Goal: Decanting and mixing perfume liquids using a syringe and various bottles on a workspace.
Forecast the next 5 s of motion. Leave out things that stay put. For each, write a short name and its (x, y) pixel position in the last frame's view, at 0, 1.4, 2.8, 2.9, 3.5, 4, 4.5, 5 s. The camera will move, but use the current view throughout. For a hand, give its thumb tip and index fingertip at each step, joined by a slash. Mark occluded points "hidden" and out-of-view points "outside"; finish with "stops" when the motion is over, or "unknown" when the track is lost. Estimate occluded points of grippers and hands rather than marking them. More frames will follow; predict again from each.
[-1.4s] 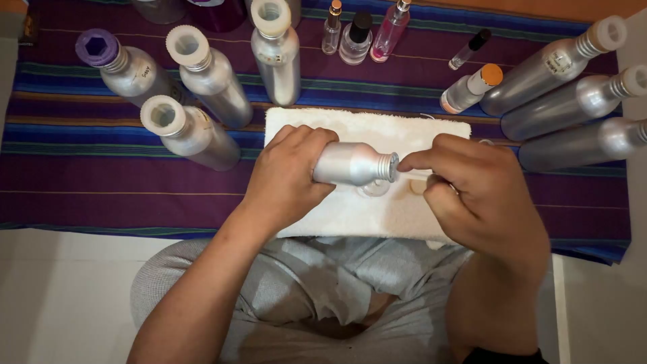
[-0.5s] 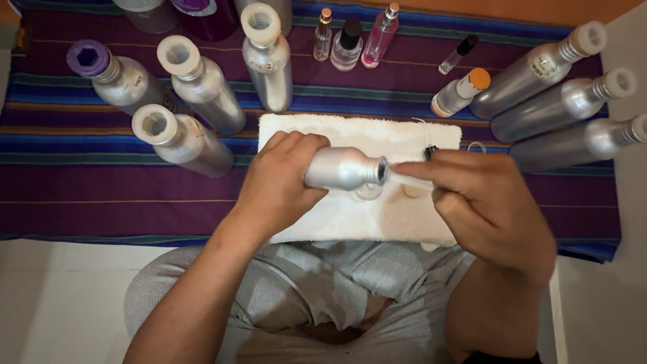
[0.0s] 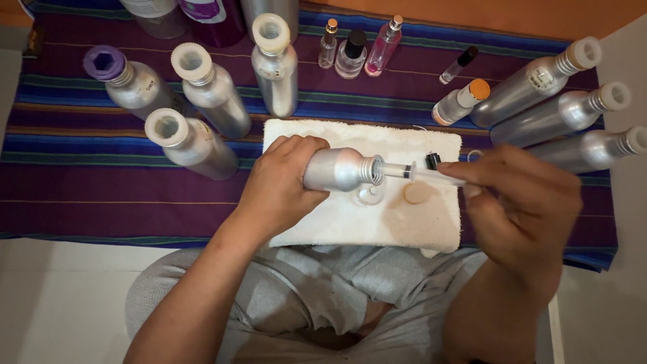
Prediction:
aluminium bottle with off-white cap: (336, 170) (326, 137) (330, 130) stops
clear plastic syringe: (414, 173) (459, 131) (423, 194) (428, 204) (515, 173) (496, 179) (430, 199) (413, 203)
left hand: (321, 190)/(326, 152) (345, 164)/(324, 117) (380, 179)/(393, 165) (387, 187)/(400, 175) (376, 208)/(363, 187) (370, 203)/(365, 175) (354, 202)/(355, 173) (351, 205)/(355, 173)
right hand: (479, 187)/(447, 167) (511, 155)/(502, 137) (486, 248)/(446, 179) (497, 267)/(431, 184) (582, 261)/(516, 159) (586, 214)/(488, 168) (516, 221)/(424, 188) (497, 218)/(415, 191)

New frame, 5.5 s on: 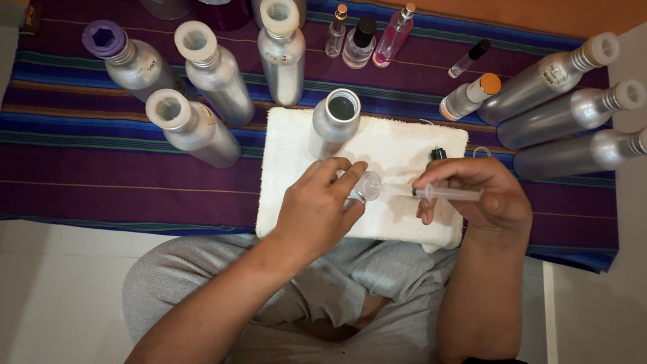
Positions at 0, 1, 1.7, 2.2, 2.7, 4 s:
aluminium bottle with off-white cap: (337, 119) (337, 119) (337, 119) (337, 119) (334, 126) (359, 145)
off-white screw cap: (419, 188) (419, 188) (419, 188) (419, 188) (442, 175) (412, 132)
clear plastic syringe: (421, 192) (406, 189) (417, 151) (394, 151) (394, 151) hidden
left hand: (354, 198)/(362, 165) (355, 199)/(361, 165) (377, 204)/(364, 170) (347, 180)/(327, 187) (351, 149)/(328, 106) (350, 169)/(349, 119)
right hand: (489, 205)/(419, 184) (432, 197)/(417, 185) (407, 180)/(411, 162) (415, 192)/(429, 166) (426, 181)/(418, 162) (410, 146)/(415, 144)

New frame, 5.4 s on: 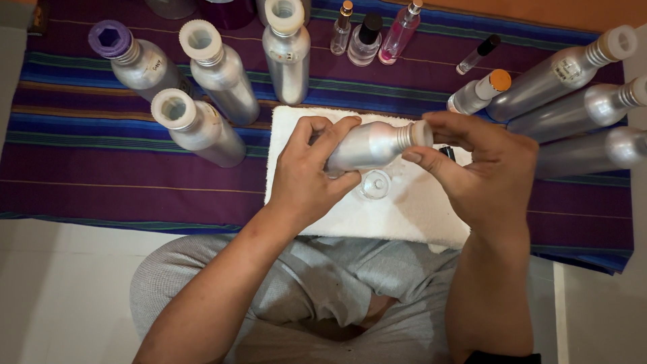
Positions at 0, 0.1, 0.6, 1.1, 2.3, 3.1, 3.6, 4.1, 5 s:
aluminium bottle with off-white cap: (365, 147) (365, 146) (367, 148) (369, 146) (370, 151) (372, 152) (370, 145) (403, 114) (617, 214)
off-white screw cap: (422, 133) (422, 133) (424, 139) (425, 134) (427, 145) (427, 147) (425, 139) (431, 40) outside
left hand: (356, 167)/(356, 121) (354, 168)/(356, 120) (352, 171)/(356, 122) (351, 171)/(359, 122) (357, 173)/(363, 126) (351, 175)/(364, 128) (349, 173)/(359, 122) (373, 164)/(362, 96) (339, 147)/(336, 129)
right hand: (403, 151)/(428, 118) (401, 148)/(430, 118) (415, 149)/(428, 126) (414, 142)/(435, 132) (428, 157)/(432, 135) (424, 158)/(430, 149) (420, 160)/(424, 120) (383, 170)/(398, 113) (574, 234)/(604, 208)

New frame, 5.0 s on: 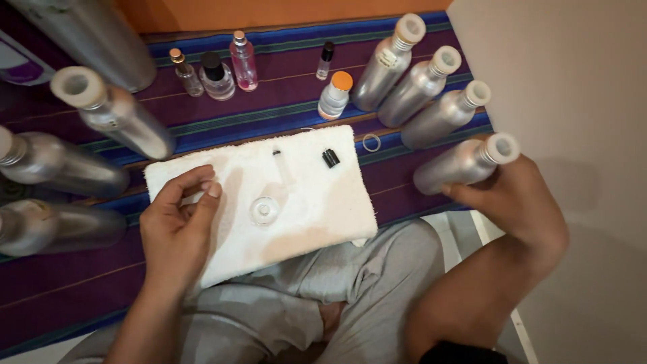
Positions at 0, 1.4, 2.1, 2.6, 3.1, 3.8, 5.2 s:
aluminium bottle with off-white cap: (460, 167) (375, 181) stops
off-white screw cap: (501, 149) (463, 143) stops
aluminium bottle with purple cap: outside outside outside outside outside (237, 160) (247, 170)
purple screw cap: outside outside outside outside outside (274, 134) (293, 156)
left hand: (214, 186)/(209, 169) (220, 188)/(228, 186) outside (11, 189)/outside (46, 232)/outside (235, 191)/(219, 142) (243, 197)/(235, 159)
right hand: (447, 190)/(461, 161) (281, 154)/(277, 148) (269, 159)/(266, 157) (270, 159)/(267, 157) (272, 159)/(270, 156) (288, 141)/(281, 120) (288, 177)/(272, 144)

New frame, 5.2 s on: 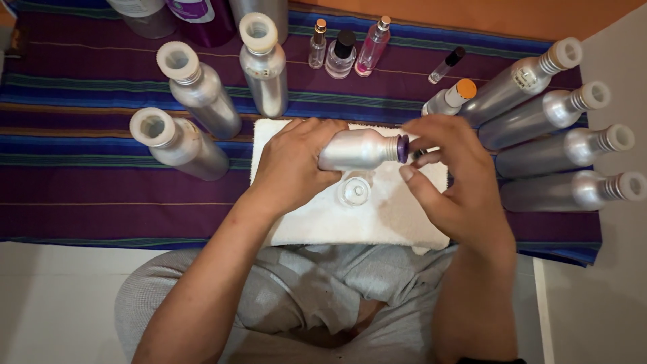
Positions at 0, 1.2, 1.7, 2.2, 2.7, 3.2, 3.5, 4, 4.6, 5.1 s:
clear plastic syringe: (381, 157) (381, 157) (381, 157) (381, 157) (381, 157) (381, 157) (414, 162) (410, 164) (399, 175) (397, 184)
aluminium bottle with purple cap: (356, 150) (352, 155) (350, 154) (342, 151) (341, 158) (340, 160) (339, 160) (339, 156) stops
purple screw cap: (402, 149) (399, 153) (398, 157) (418, 160) (405, 168) (392, 176) stops
left hand: (339, 173)/(346, 136) (336, 177)/(347, 137) (334, 176)/(346, 137) (330, 173)/(340, 129) (337, 170)/(341, 131) (331, 160)/(338, 132) (328, 159)/(338, 132) (324, 158)/(335, 130) stops
right hand: (407, 167)/(406, 132) (388, 164)/(395, 140) (402, 171)/(394, 159) (423, 171)/(414, 149) (374, 191)/(381, 170) (384, 181)/(383, 175) (400, 174)/(392, 158) (397, 173)/(393, 160) (398, 187)/(397, 176) (405, 199)/(404, 184)

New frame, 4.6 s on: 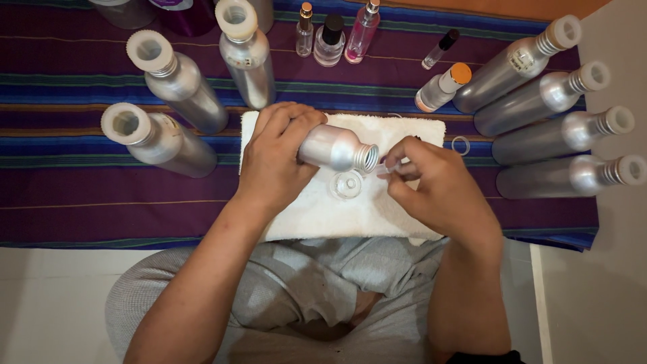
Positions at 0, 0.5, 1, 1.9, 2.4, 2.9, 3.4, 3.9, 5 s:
clear plastic syringe: (389, 168) (389, 177) (414, 164) (386, 167) (389, 168) (390, 166) (394, 154) (414, 151) (440, 117)
aluminium bottle with purple cap: (334, 148) (333, 146) (339, 144) (343, 149) (342, 149) (342, 149) (336, 141) (332, 137) (344, 79)
left hand: (315, 149)/(324, 121) (312, 149)/(322, 121) (312, 154)/(326, 115) (312, 155)/(330, 117) (315, 152)/(329, 117) (313, 154)/(330, 118) (311, 153)/(324, 113) (314, 150)/(322, 111) (359, 110)/(325, 72)
right hand: (392, 179)/(390, 167) (399, 190)/(397, 175) (444, 170)/(446, 167) (398, 176)/(390, 165) (413, 179)/(387, 165) (428, 175)/(386, 160) (447, 170)/(409, 151) (476, 169)/(453, 147) (484, 145)/(476, 123)

